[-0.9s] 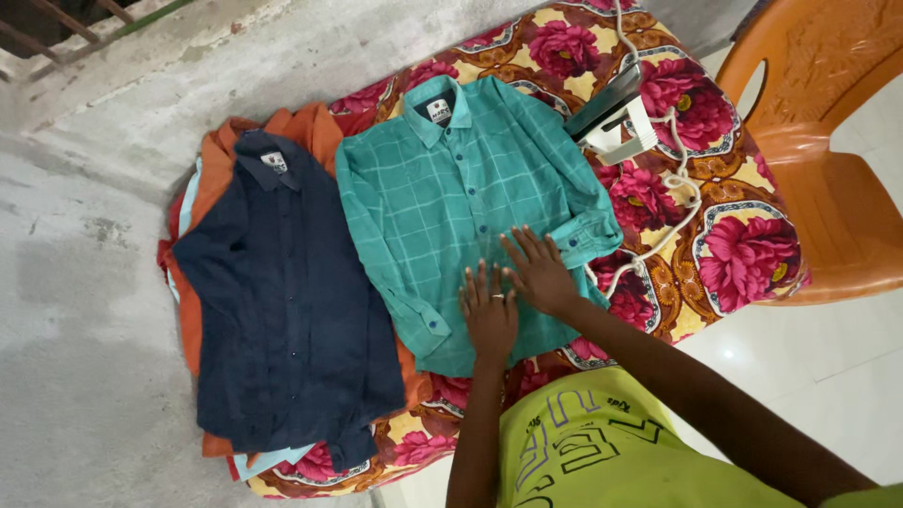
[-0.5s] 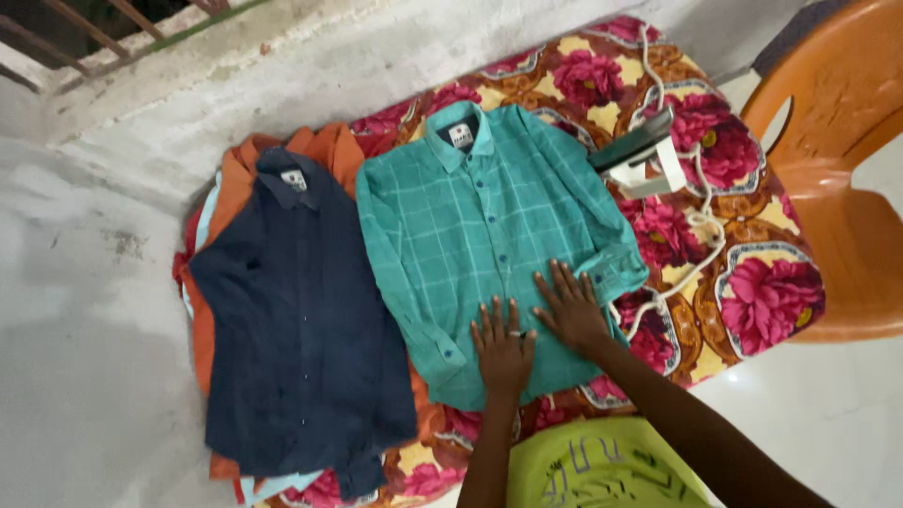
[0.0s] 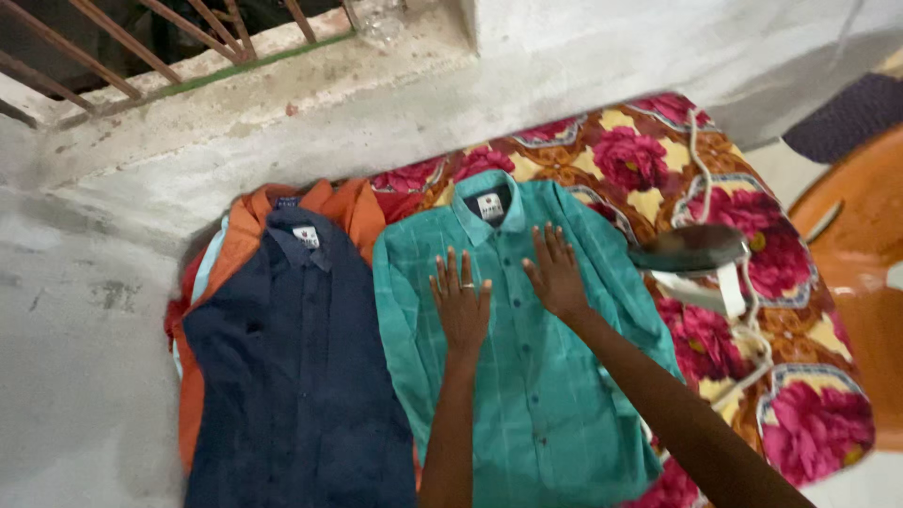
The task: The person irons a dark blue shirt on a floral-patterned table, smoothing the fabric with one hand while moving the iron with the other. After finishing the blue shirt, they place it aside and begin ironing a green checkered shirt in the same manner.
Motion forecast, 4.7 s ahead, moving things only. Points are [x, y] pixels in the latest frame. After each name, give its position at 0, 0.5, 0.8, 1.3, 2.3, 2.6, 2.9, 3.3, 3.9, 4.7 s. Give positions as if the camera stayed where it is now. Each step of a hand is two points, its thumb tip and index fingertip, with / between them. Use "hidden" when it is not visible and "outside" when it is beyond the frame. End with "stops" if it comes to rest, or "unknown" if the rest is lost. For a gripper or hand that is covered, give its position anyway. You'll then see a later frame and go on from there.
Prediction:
white electric iron: [694, 268] [694, 268] [694, 268] [694, 268] [752, 266] [861, 326] outside [591, 360] [573, 332] [579, 366]
left hand: [489, 281]/[464, 253] [449, 256]/[418, 237] [464, 272]/[434, 254] [512, 337]/[484, 312] [510, 345]/[481, 319] [512, 345]/[482, 318] [504, 344]/[478, 318] [499, 355]/[475, 331] stops
right hand: [526, 264]/[538, 231] [535, 239]/[545, 206] [535, 258]/[545, 221] [559, 329]/[567, 292] [783, 271]/[825, 262] unknown

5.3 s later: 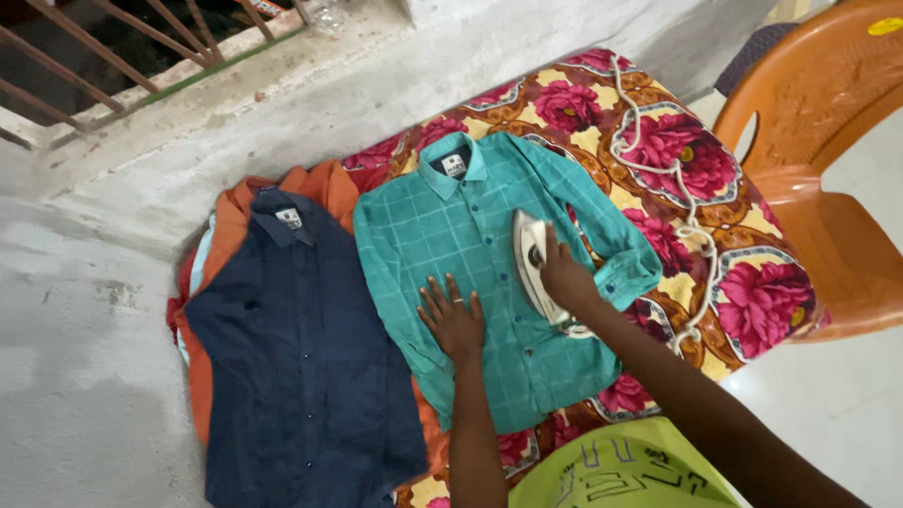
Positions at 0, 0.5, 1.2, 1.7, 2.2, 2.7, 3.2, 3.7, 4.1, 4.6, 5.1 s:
white electric iron: [539, 267] [541, 268] [514, 298] [447, 281] [452, 300] [432, 267] [448, 308] [416, 272] [430, 281] [435, 305] [442, 309]
left hand: [473, 293]/[447, 276] [487, 317]/[452, 301] [425, 327]/[403, 308] [418, 330]/[400, 310] [422, 330]/[409, 312] [422, 329]/[407, 310] [419, 334]/[407, 312] [418, 334]/[407, 311] [419, 335]/[407, 311] [406, 337]/[439, 329] [448, 345]/[474, 374]
right hand: [544, 265]/[555, 224] [543, 265]/[551, 225] [519, 300]/[522, 254] [451, 278]/[452, 240] [455, 295]/[457, 257] [431, 262]/[434, 226] [451, 305]/[449, 267] [417, 268]/[417, 232] [431, 281]/[432, 242] [454, 309]/[453, 311] [477, 327]/[484, 358]

